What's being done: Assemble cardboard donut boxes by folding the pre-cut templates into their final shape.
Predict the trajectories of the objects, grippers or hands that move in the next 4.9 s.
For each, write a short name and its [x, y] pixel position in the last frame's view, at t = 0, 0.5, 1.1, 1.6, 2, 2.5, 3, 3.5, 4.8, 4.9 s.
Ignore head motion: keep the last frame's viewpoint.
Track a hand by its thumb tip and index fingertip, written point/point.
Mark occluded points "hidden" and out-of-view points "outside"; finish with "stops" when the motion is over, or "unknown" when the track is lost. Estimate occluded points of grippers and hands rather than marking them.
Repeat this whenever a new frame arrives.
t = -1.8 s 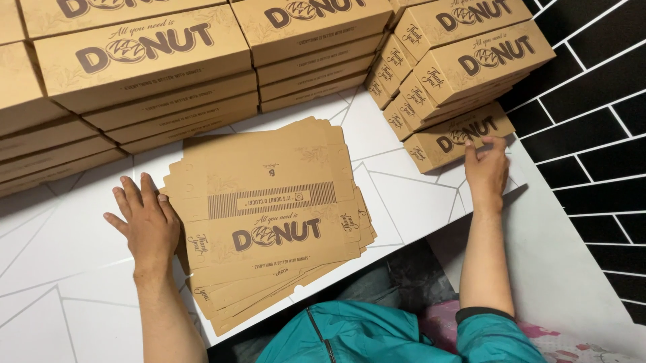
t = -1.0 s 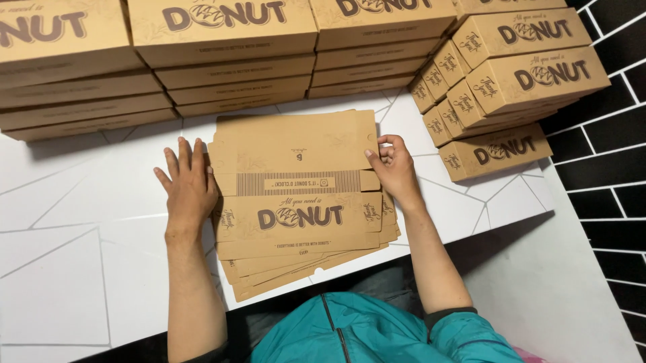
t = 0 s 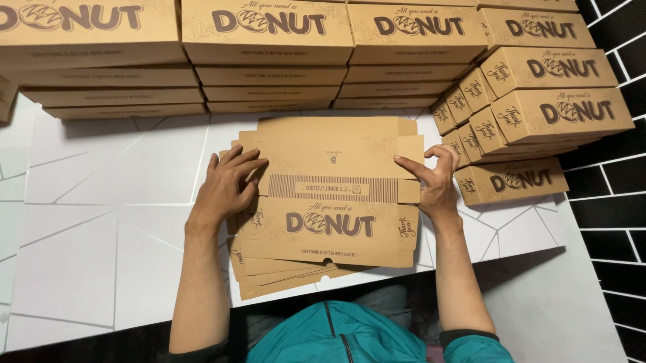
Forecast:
flat brown cardboard donut box template: [333, 192] [346, 195] [314, 196] [307, 199] [306, 199] [298, 198] [296, 200] [304, 200] [301, 197] [299, 197]
left hand: [252, 184]/[268, 162] [258, 178]/[256, 141] [249, 168]/[226, 137] [282, 177]/[267, 147] [272, 178]/[277, 151] [242, 160]/[235, 136] [229, 165]/[244, 133] [280, 177]/[281, 154] [275, 174]/[273, 142] [262, 172]/[249, 143]
right hand: [392, 182]/[399, 158] [408, 168]/[411, 153] [370, 195]/[385, 176] [304, 182]/[308, 144] [280, 180]/[281, 149] [333, 146]/[337, 120] [340, 146]/[335, 117] [313, 177]/[324, 141] [294, 170]/[290, 139] [319, 157]/[322, 131]

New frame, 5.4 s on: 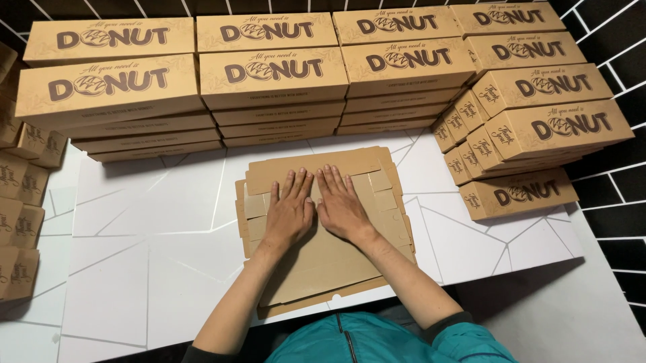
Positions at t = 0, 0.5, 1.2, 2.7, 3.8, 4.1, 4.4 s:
left hand: [308, 202]/[311, 175] [298, 208]/[294, 175] [301, 202]/[293, 174] [299, 206]/[300, 178] [286, 181]/[283, 172] [280, 178]/[279, 172] [288, 221]/[291, 217]
right hand: [319, 202]/[319, 174] [349, 196]/[359, 170] [341, 190]/[351, 164] [339, 194]/[342, 169] [355, 174]/[354, 164] [357, 173]/[359, 162] [362, 214]/[364, 211]

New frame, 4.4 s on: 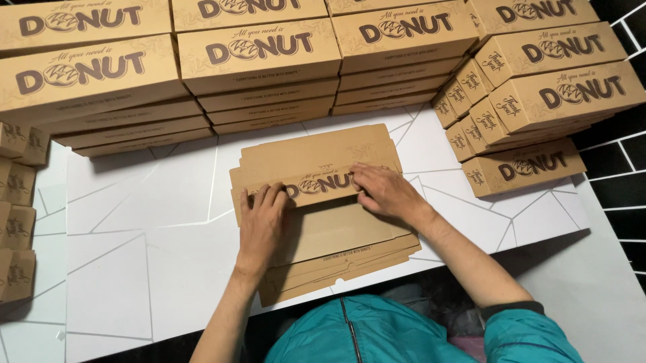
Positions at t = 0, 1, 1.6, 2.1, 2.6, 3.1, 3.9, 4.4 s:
left hand: [282, 206]/[285, 201] [282, 209]/[269, 185] [276, 205]/[270, 179] [310, 199]/[313, 171] [270, 203]/[263, 177] [313, 205]/[307, 175] [323, 273]/[303, 217] [309, 249]/[295, 217]
right hand: [358, 194]/[360, 191] [364, 187]/[373, 163] [365, 181]/[371, 157] [327, 191]/[322, 164] [365, 181]/[366, 157] [321, 197]/[310, 170] [364, 264]/[360, 210] [366, 244]/[365, 213]

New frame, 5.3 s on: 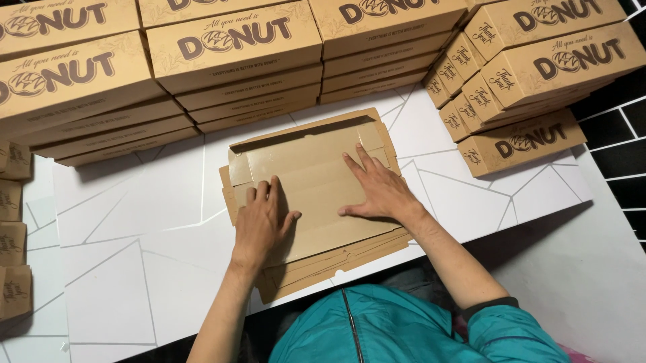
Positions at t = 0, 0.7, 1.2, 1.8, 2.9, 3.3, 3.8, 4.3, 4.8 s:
left hand: [301, 210]/[274, 180] [311, 262]/[294, 209] [292, 229]/[301, 212] [327, 249]/[318, 217] [307, 240]/[301, 208] [285, 248]/[273, 216] [285, 248]/[271, 216] [286, 249]/[274, 217] [303, 248]/[292, 216]
right hand: [338, 215]/[346, 155] [356, 244]/[346, 194] [352, 212]/[340, 197] [335, 244]/[324, 213] [339, 227]/[345, 190] [363, 216]/[374, 182] [366, 214]/[377, 182] [359, 217]/[369, 184] [354, 224]/[355, 189]

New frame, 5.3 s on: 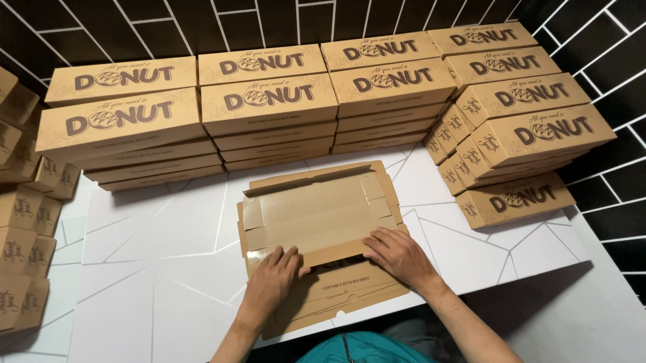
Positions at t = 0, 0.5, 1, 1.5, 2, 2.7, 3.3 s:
left hand: [309, 269]/[296, 260] [299, 251]/[292, 249] [272, 254]/[282, 250] [286, 218]/[273, 214] [287, 234]/[294, 209] [298, 238]/[283, 218] [301, 242]/[291, 218]
right hand: [364, 256]/[365, 241] [370, 235]/[367, 223] [375, 239]/[368, 233] [353, 206]/[353, 189] [352, 207]/[347, 193] [352, 226]/[362, 201] [351, 224]/[364, 200]

